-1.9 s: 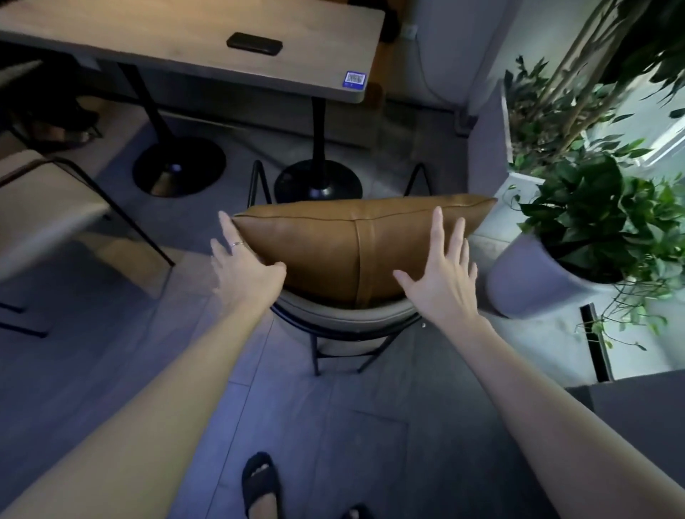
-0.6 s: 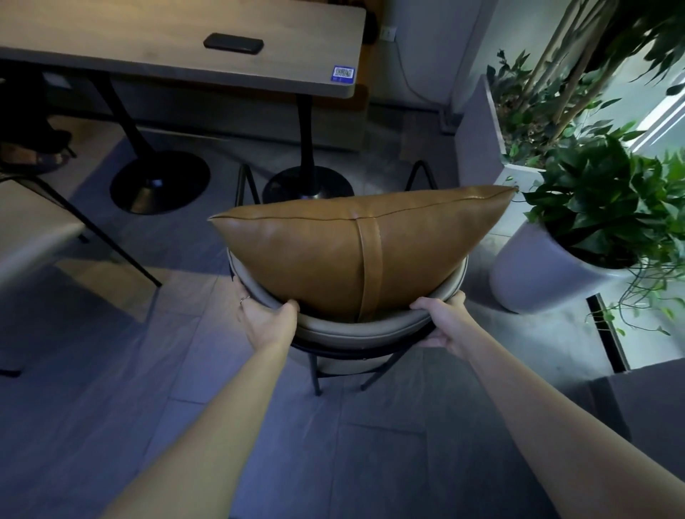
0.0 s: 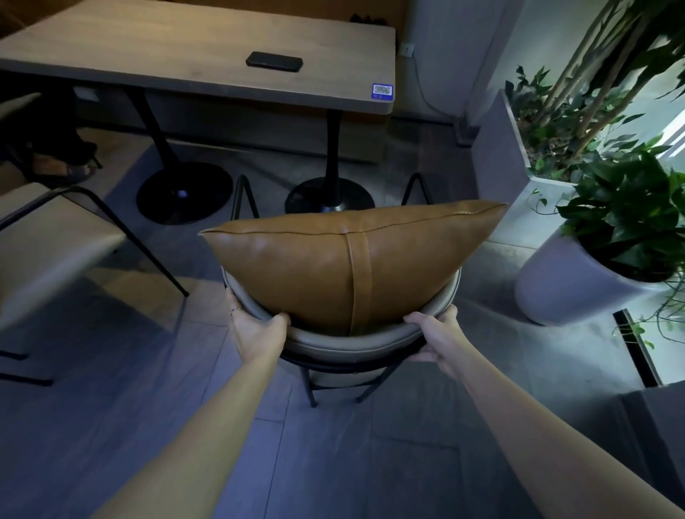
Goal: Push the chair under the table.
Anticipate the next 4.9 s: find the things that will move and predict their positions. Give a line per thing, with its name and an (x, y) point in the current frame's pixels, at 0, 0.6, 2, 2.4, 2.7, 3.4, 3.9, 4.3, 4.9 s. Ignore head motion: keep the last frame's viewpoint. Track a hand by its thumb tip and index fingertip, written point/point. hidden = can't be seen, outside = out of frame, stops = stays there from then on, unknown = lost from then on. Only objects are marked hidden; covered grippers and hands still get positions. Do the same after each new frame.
grey chair with brown leather cushion: (342, 310) (281, 281) (283, 275) (298, 270) (291, 258) (286, 219) (291, 205) (290, 203) (284, 203)
left hand: (283, 318)/(227, 289) (217, 279)/(168, 249) (221, 269)/(191, 265) (233, 259)/(198, 253) (229, 244)/(195, 241) (228, 195)/(212, 197) (237, 179)/(209, 181) (244, 182)/(209, 167) (315, 199)/(280, 199)
right hand: (403, 317)/(429, 306) (331, 287)/(368, 281) (325, 281)/(360, 267) (337, 280)/(364, 267) (324, 260)/(367, 254) (311, 215)/(353, 215) (315, 198)/(359, 202) (315, 192)/(359, 197) (338, 192)/(377, 188)

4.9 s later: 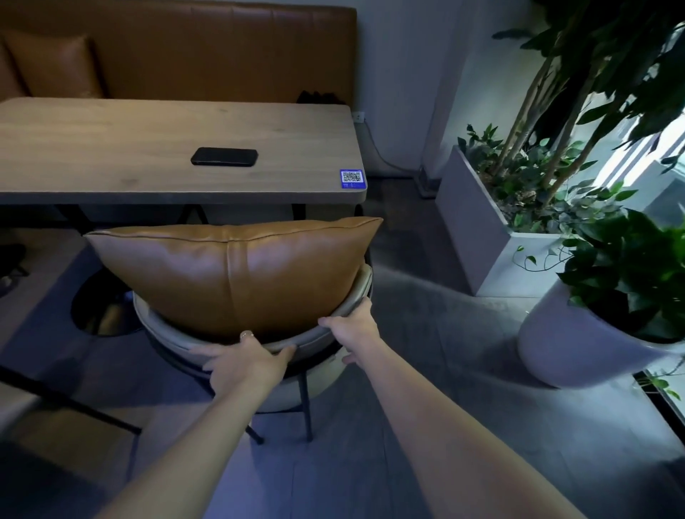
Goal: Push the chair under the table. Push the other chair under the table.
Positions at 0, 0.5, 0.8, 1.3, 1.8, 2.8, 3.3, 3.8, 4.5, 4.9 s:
grey chair with brown leather cushion: (253, 327) (252, 327) (254, 327) (268, 329) (270, 329) (276, 323) stops
left hand: (295, 340)/(248, 340) (312, 339)/(278, 350) (266, 328)/(243, 328) (186, 328)/(162, 317) (190, 325)/(167, 315) unknown
right hand: (323, 319)/(369, 300) (321, 321)/(368, 299) (321, 321)/(369, 299) (307, 333)/(369, 307) (309, 331)/(368, 306) unknown

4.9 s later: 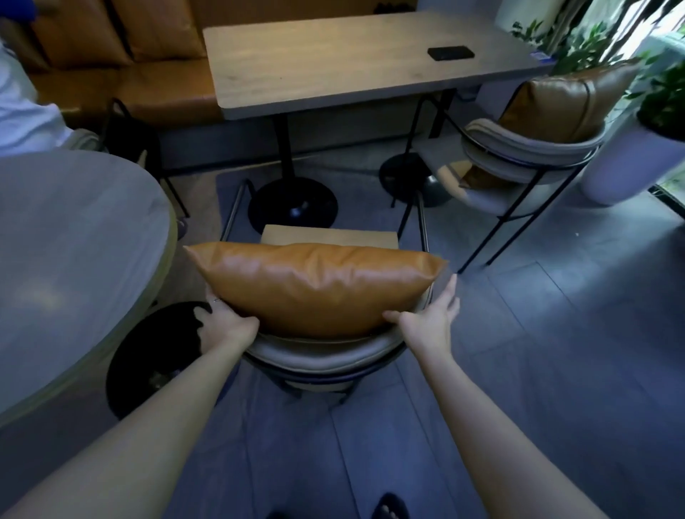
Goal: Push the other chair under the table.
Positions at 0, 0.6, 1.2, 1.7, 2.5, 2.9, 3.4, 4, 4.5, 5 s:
grey chair with brown leather cushion: (321, 319) (339, 327) (341, 310) (346, 290) (343, 278) (336, 257) (337, 238) (344, 234) (334, 234) (354, 230)
left hand: (254, 321)/(207, 287) (249, 322)/(205, 282) (272, 304)/(228, 268) (294, 279)/(247, 250) (288, 263)/(246, 238) (279, 237)/(239, 216) (283, 211)/(246, 191) (291, 208)/(256, 192) (284, 211)/(250, 193) (283, 197)/(259, 185)
right hand: (386, 314)/(455, 276) (376, 334)/(427, 314) (387, 301)/(434, 278) (398, 269)/(438, 243) (394, 252)/(425, 223) (380, 226)/(410, 198) (380, 202)/(404, 177) (379, 192)/(409, 168) (379, 195)/(410, 172) (294, 215)/(314, 223)

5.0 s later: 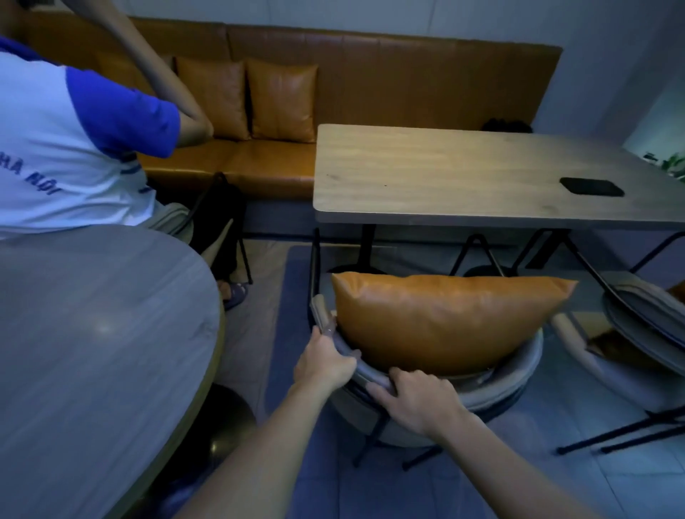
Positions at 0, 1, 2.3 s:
right hand: (370, 384)/(394, 397) (382, 396)/(369, 362) (375, 384)/(379, 361)

